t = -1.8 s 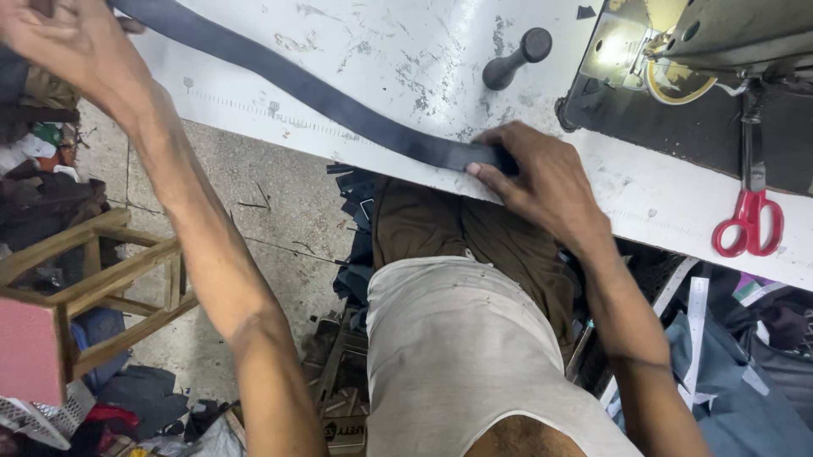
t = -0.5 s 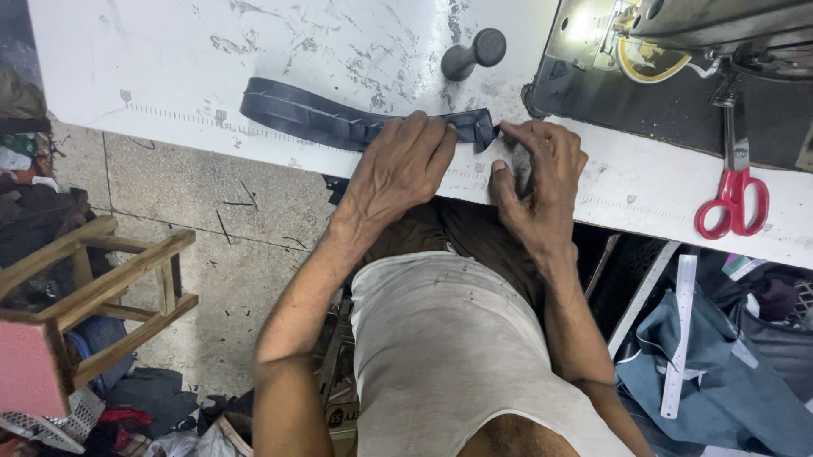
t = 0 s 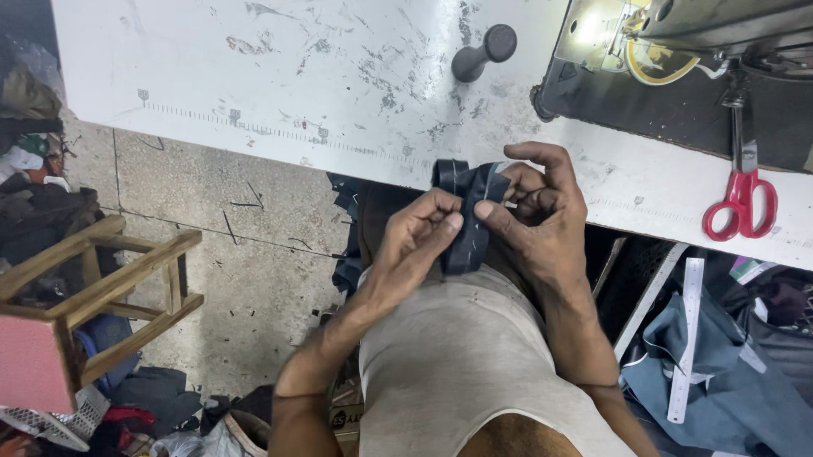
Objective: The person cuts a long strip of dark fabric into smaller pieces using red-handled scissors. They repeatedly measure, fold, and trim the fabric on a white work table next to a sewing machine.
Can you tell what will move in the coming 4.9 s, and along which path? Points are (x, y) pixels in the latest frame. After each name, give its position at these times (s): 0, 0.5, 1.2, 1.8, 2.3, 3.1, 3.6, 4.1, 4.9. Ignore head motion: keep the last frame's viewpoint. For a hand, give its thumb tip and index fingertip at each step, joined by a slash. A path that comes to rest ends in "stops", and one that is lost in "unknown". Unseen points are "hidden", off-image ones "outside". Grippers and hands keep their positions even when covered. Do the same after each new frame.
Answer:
narrow stitched dark fabric strip: (467, 216) (446, 227) (444, 212) (354, 190) (438, 166) (324, 41) (397, 102) (413, 116) (399, 98)
red-handled scissors: (743, 175) (743, 175) (743, 175) (743, 175) (743, 175) (737, 183) (688, 239) (505, 265) (503, 242)
left hand: (458, 220)/(471, 215) (451, 235)/(451, 217) (445, 222)/(442, 212) unknown
right hand: (478, 206)/(509, 154) (467, 214)/(494, 162) (464, 202)/(483, 171) (503, 167)/(509, 152) (518, 223)/(510, 215) (718, 237)/(742, 227) (655, 268)/(668, 286) (490, 305)/(528, 271) (511, 271)/(532, 253)

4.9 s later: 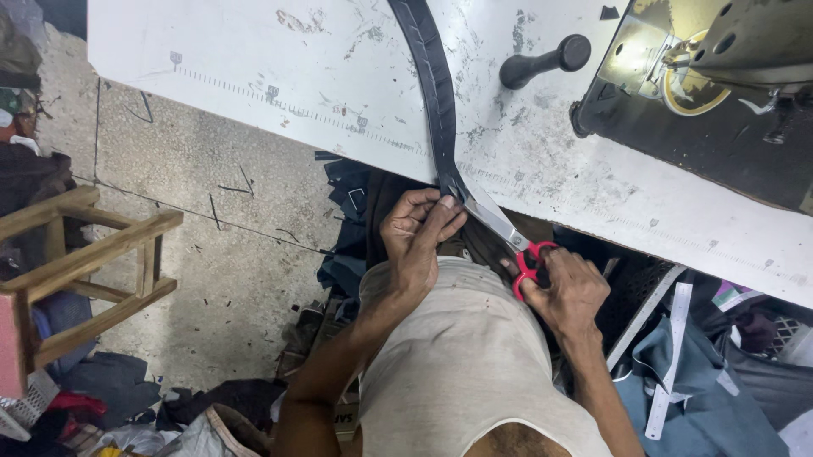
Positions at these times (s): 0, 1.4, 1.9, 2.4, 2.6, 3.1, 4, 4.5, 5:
narrow stitched dark fabric strip: (436, 89) (421, 86) (363, 65) (259, 27) (368, 22) (365, 22) (368, 27) (364, 30) (361, 35)
red-handled scissors: (518, 244) (552, 254) (557, 257) (573, 258) (574, 255) (571, 273) (550, 250) stops
left hand: (445, 205)/(443, 197) (353, 180)/(355, 176) unknown
right hand: (521, 274)/(545, 257) (533, 265)/(554, 277) (536, 268)/(555, 276) (545, 267)/(558, 275) (546, 267)/(560, 271) (538, 285)/(560, 288) (521, 268)/(567, 267) (539, 264)/(570, 268) (547, 272)/(568, 273)

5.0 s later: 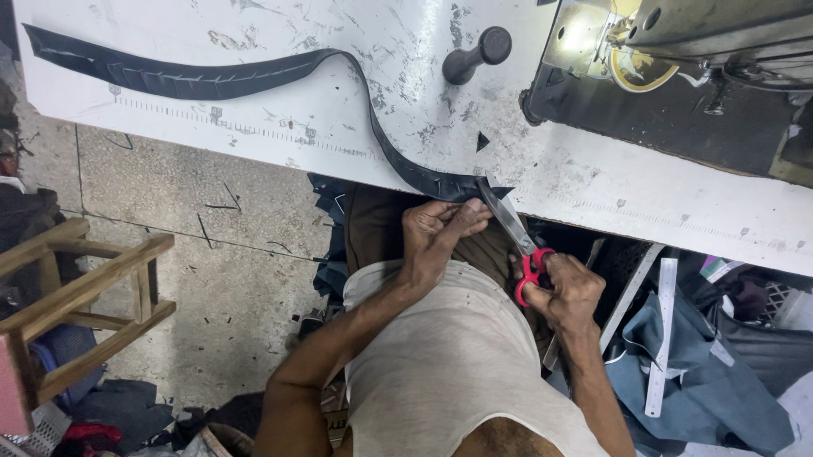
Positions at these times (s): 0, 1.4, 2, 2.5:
narrow stitched dark fabric strip: (305, 63) (243, 81) (262, 79) (227, 55)
red-handled scissors: (523, 244) (671, 183) stops
dark metal pestle-shaped hammer: (476, 56) (474, 97) (428, 121) outside
left hand: (472, 206)/(483, 203) (388, 139)/(363, 134) (390, 135)/(366, 127) (383, 130)/(366, 144)
right hand: (526, 270)/(546, 270) (414, 99)/(413, 83) (413, 140)/(412, 128) (440, 12)/outside

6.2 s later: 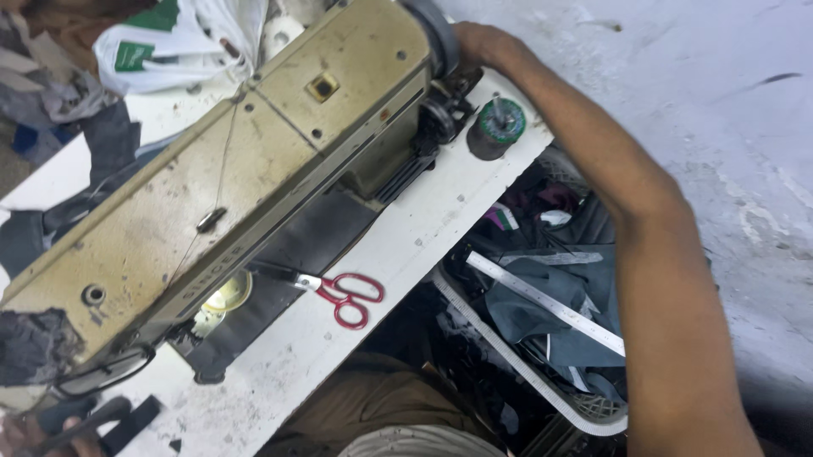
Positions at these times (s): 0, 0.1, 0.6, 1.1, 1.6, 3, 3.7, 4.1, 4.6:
narrow stitched dark fabric strip: (130, 425) (130, 425) (130, 425) (130, 425) (130, 425) (130, 425) (210, 339) (212, 402) outside
wide curved dark fabric strip: hidden hidden hidden (20, 444) outside outside outside stops
right hand: (447, 78)/(446, 57) (448, 73)/(446, 49) (470, 77)/(475, 43) (463, 113)/(478, 67) (420, 213)/(454, 129) (262, 356)/(253, 334) (182, 455)/(177, 444) outside outside

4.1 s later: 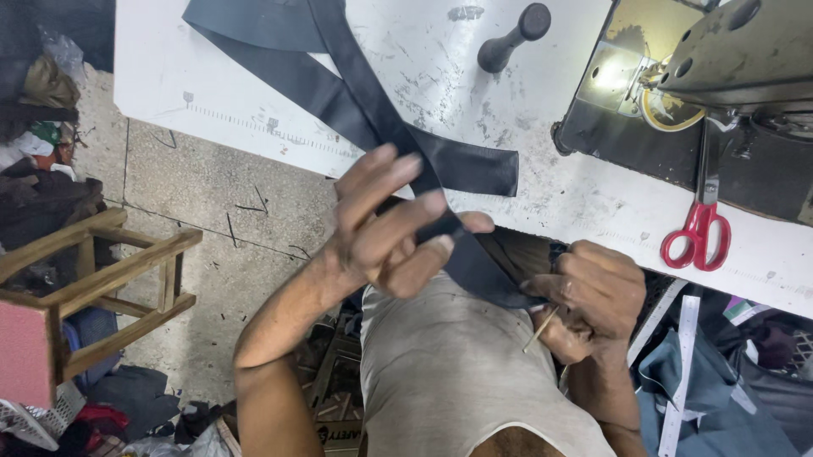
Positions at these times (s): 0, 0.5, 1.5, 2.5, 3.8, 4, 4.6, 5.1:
narrow stitched dark fabric strip: (387, 127) (347, 252) (337, 95) (316, 99) (311, 94) (312, 96) (313, 97) (321, 109)
thin marking pen refill: (540, 329) (476, 233) (497, 158) (498, 205) (494, 211) (494, 212) (495, 208) (590, 201)
left hand: (479, 221)/(442, 231) (138, 98)/(235, 86) outside (453, 181)/(472, 164) (467, 184)/(482, 164) (467, 183)/(481, 163) (468, 184)/(481, 163) (461, 183)/(476, 160)
right hand: (532, 289)/(541, 274) (445, 238)/(464, 174) (480, 188)/(516, 146) (505, 199)/(503, 165) (504, 187)/(505, 167) (501, 189)/(503, 168) (503, 185)/(506, 167) (558, 187)/(531, 186)

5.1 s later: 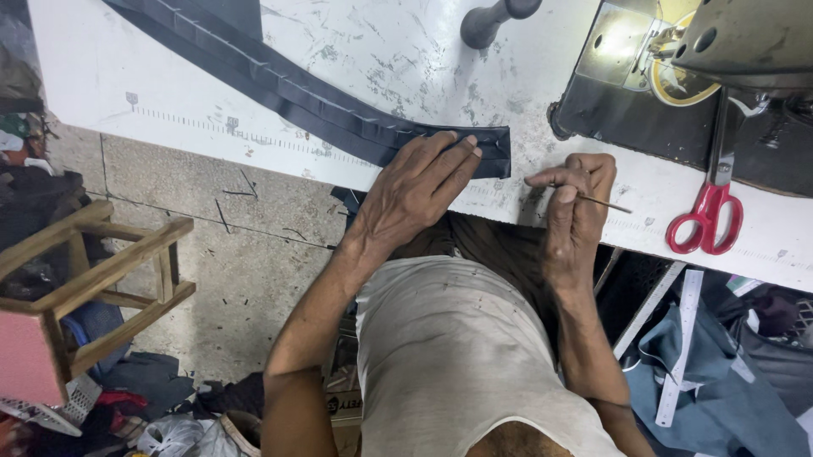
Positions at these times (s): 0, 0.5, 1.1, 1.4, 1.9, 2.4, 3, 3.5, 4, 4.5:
narrow stitched dark fabric strip: (299, 95) (325, 110) (342, 116) (350, 114) (345, 108) (325, 102) hidden hidden (459, 77) (459, 77)
wide curved dark fabric strip: (273, 102) (273, 102) (273, 102) (273, 102) (273, 102) (273, 102) hidden hidden hidden (394, 117)
thin marking pen refill: (600, 203) (523, 173) (533, 169) (549, 164) (538, 164) (751, 327) (681, 311) (699, 334) (684, 326) hidden
steel ruler: (680, 348) (680, 348) (680, 348) (680, 348) (680, 348) (680, 348) (680, 348) (680, 348) (690, 359) (700, 371)
left hand: (457, 178)/(473, 153) (443, 167)/(454, 145) (461, 171)/(478, 140) (460, 177)/(483, 152) (458, 175)/(475, 155) (422, 151)/(449, 135) unknown
right hand: (565, 189)/(534, 184) (492, 168)/(487, 160) (498, 165)/(499, 160) (513, 156)/(513, 155) (511, 160)/(513, 161) (731, 310)/(724, 319) (651, 311)/(671, 314) (678, 331)/(683, 337) (657, 312)/(660, 320) (697, 376)/(697, 383)

